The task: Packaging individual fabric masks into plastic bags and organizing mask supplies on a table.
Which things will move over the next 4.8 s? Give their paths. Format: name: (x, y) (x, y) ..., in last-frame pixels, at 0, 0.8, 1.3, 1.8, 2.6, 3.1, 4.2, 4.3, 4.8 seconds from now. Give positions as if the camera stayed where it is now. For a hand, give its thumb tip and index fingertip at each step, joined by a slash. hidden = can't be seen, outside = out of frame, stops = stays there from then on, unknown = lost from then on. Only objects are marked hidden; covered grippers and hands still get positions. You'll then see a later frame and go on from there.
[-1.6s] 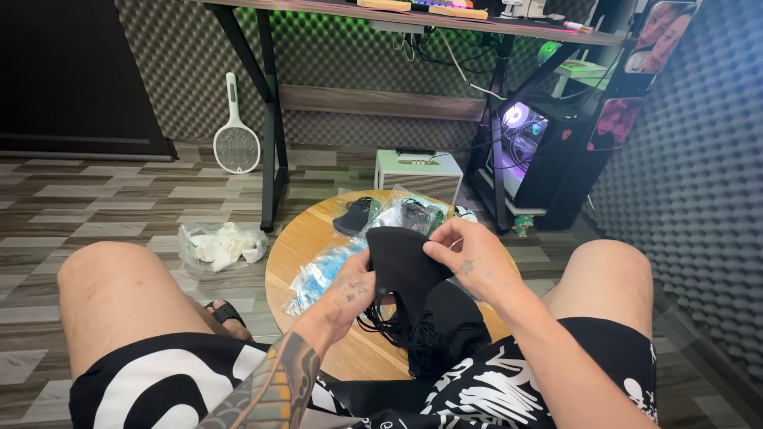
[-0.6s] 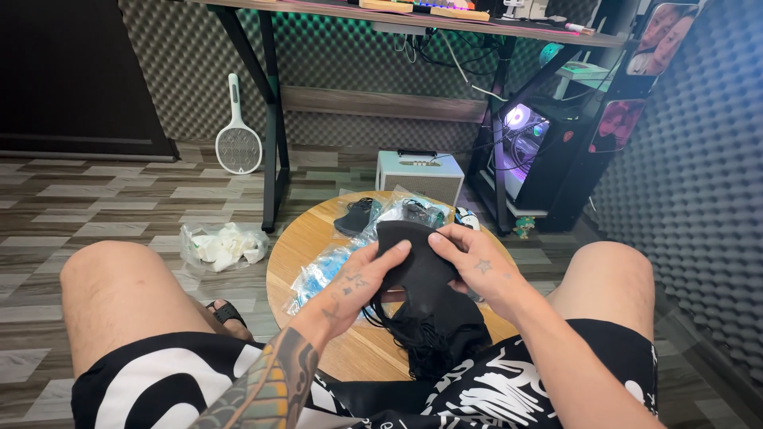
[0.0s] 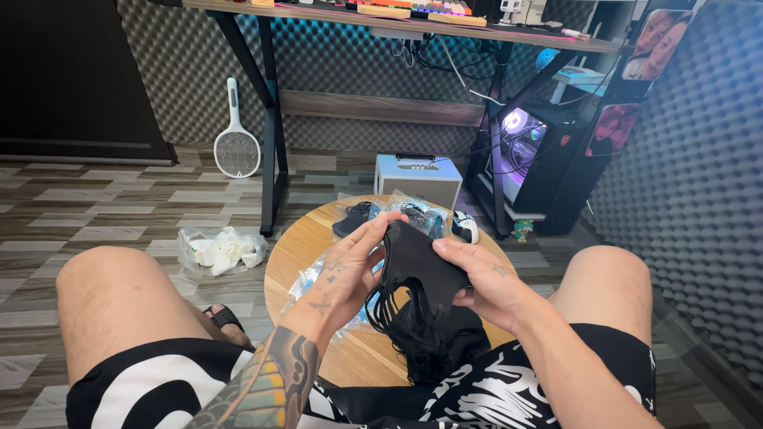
stack of black fabric masks: (420, 267) (418, 270) (410, 276) (392, 280) (389, 278) (384, 275) (401, 274) (402, 274) (411, 268)
black fabric mask: hidden hidden hidden (436, 309) (436, 309) (446, 295) (412, 264) stops
left hand: (385, 214)/(401, 214) (386, 225)/(398, 219) (417, 272)/(414, 276) (389, 271)/(380, 268) (386, 269)/(375, 265) (382, 269)/(374, 267) (424, 263)/(416, 275) (426, 263)/(417, 275) (393, 235)/(403, 266)
right hand: (435, 245)/(420, 255) (434, 247)/(415, 251) (422, 250)/(412, 248) (441, 313)/(454, 294) (450, 306)/(466, 289) (461, 281)/(458, 278) (426, 245)/(432, 246) (425, 243)/(431, 245) (427, 245)/(434, 237)

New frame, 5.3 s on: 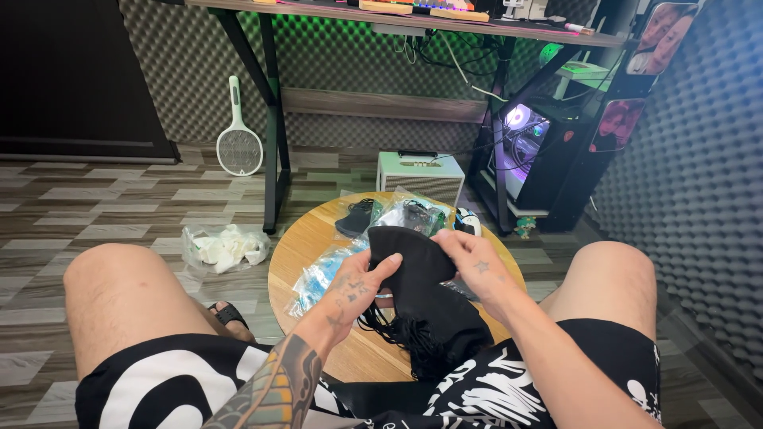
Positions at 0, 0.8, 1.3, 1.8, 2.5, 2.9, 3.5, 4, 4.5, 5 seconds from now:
stack of black fabric masks: (409, 262) (395, 261) (383, 266) (392, 274) (411, 262) (407, 265) (389, 271) (387, 272) (385, 271) (376, 261)
black fabric mask: hidden (439, 312) (449, 278) (408, 265) (412, 258) hidden hidden hidden hidden hidden
black fabric mask: hidden hidden hidden hidden hidden (440, 314) (440, 314) (446, 290) (453, 287) (429, 232)
left hand: (404, 256)/(408, 262) (390, 251)/(387, 252) (377, 251)/(371, 256) (405, 262)/(405, 268) (404, 219)/(414, 253) (403, 255)/(403, 257) (383, 260)/(376, 260) (381, 260)/(375, 261) (378, 258)/(374, 260) (388, 253)/(384, 260)
right hand: (440, 233)/(429, 242) (452, 308)/(467, 294) (471, 256)/(470, 255) (426, 242)/(424, 240) (427, 241)/(430, 234) (422, 248)/(418, 246) (442, 324)/(460, 294) (453, 298)/(472, 281) (466, 279)/(474, 269) (447, 213)/(439, 216)

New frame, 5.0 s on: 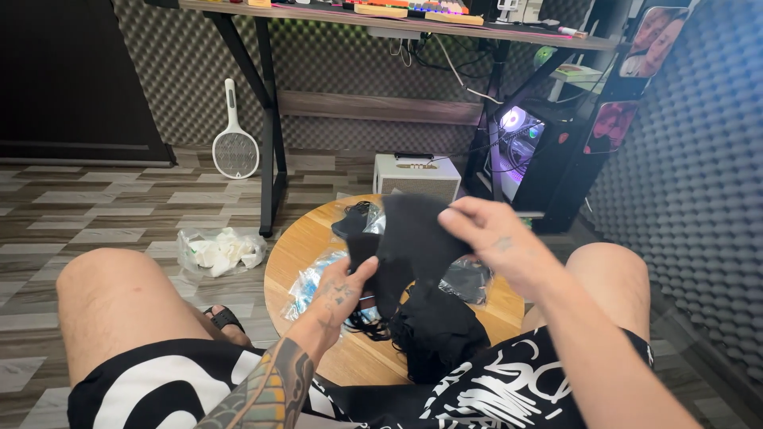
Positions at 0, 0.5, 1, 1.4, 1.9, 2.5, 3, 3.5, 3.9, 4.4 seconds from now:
stack of black fabric masks: (370, 265) (400, 266) (412, 256) (415, 257) (416, 258) (419, 254) (424, 253) (406, 254) (369, 273) (418, 277)
black fabric mask: (420, 236) (409, 254) (413, 253) hidden hidden hidden hidden hidden hidden hidden
left hand: (381, 256)/(378, 263) (410, 243)/(411, 262) (395, 222)/(416, 243) (414, 246)/(416, 250) (385, 206)/(399, 205) (382, 201)/(398, 198) (424, 225)/(396, 236) (402, 254)/(400, 258) (364, 267)/(362, 268) (388, 274)/(389, 282)
right hand: (440, 216)/(433, 219) (428, 245)/(437, 237) (428, 239)/(435, 233) (434, 232)/(424, 244) (436, 235)/(421, 251) (438, 234)/(424, 246) (448, 229)/(431, 238) (440, 227)/(433, 230) (435, 293)/(439, 284) (426, 263)/(426, 269)

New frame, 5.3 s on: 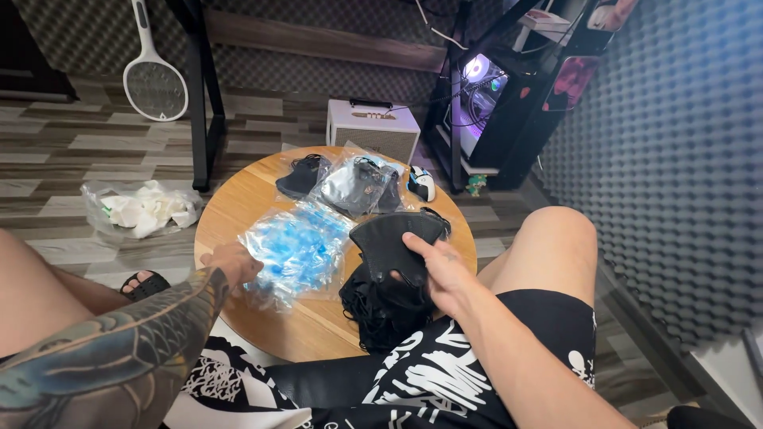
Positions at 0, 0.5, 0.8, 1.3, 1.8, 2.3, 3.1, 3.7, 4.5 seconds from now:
stack of black fabric masks: (393, 248) (377, 248) (347, 241) (350, 228) (348, 249) (351, 247) (369, 229) (368, 225) (380, 228)
clear plastic bag: (272, 256) (280, 217) (308, 191) (335, 186) (318, 231) (306, 263) (322, 232) (322, 238) (329, 240)
left hand: (267, 269)/(247, 262) (276, 211)/(257, 186) (276, 195)/(266, 158) (319, 184)/(323, 162) (359, 192)/(371, 186) (358, 190)/(355, 186) (345, 172)/(339, 160) (360, 154)/(365, 164) (335, 173)/(322, 165)
right hand: (400, 231)/(411, 241) (381, 227)/(396, 237) (374, 233)/(374, 226) (356, 216)/(352, 217) (354, 239)/(338, 226) (361, 245)/(344, 233) (367, 217)/(354, 207) (370, 220)/(358, 211) (386, 212)/(379, 210)

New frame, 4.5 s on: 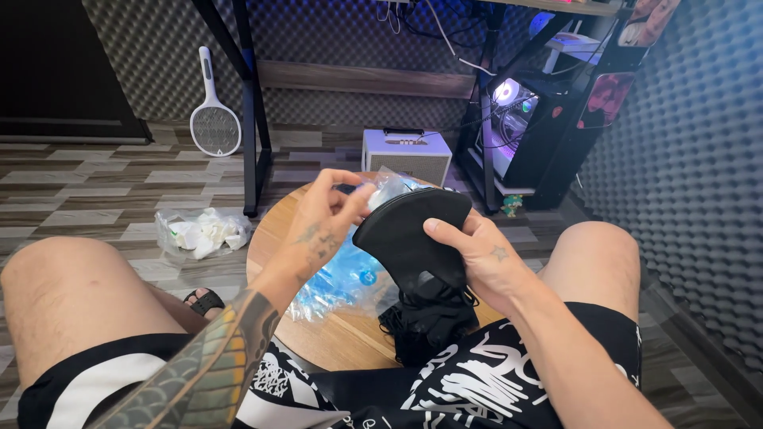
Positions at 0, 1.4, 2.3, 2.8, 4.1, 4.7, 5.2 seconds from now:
stack of black fabric masks: (412, 238) (425, 236) (435, 236) (468, 220) (464, 220) (458, 176) (439, 213)
clear plastic bag: (367, 250) (380, 254) (377, 218) (403, 203) (370, 216) (383, 220) (388, 248)
left hand: (373, 191)/(361, 185) (403, 183)/(408, 190) (354, 160)/(348, 169) (364, 177)/(357, 189) (375, 213)/(375, 176) (393, 218)/(404, 159) (407, 227)/(415, 179)
right hand: (417, 223)/(411, 223) (443, 221)/(426, 214) (433, 213)/(436, 228) (474, 192)/(468, 200) (463, 206)/(467, 204) (452, 162)/(428, 153) (410, 212)/(401, 200)

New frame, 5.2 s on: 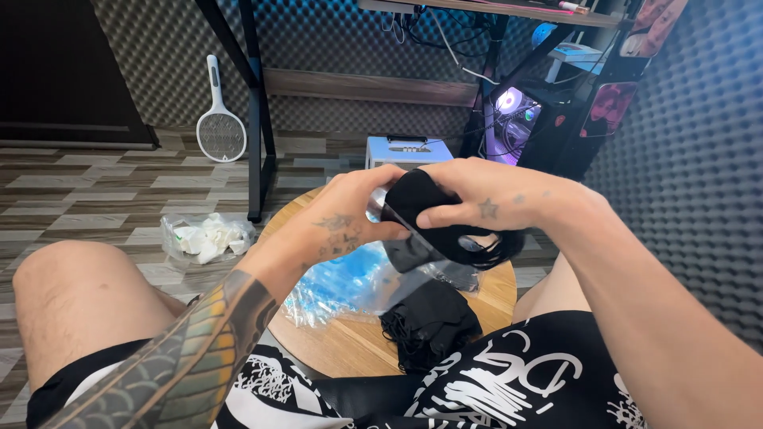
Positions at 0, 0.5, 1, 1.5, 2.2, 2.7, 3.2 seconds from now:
stack of black fabric masks: (444, 222) (401, 264) (393, 254) (388, 249) (357, 237) (382, 217) (434, 183)
clear plastic bag: (393, 256) (389, 264) (387, 251) (384, 243) (367, 231) (382, 205) (432, 168)
left hand: (412, 236)/(420, 188) (405, 250)/(425, 200) (371, 203)/(315, 189) (376, 231)/(373, 231) (363, 225)/(352, 220) (363, 219)/(356, 211) (418, 204)/(405, 193)
right hand: (415, 221)/(407, 208) (410, 243)/(401, 247) (414, 233)/(405, 235) (435, 230)/(412, 221) (438, 214)/(422, 240) (414, 255)/(393, 258) (479, 197)/(476, 195)

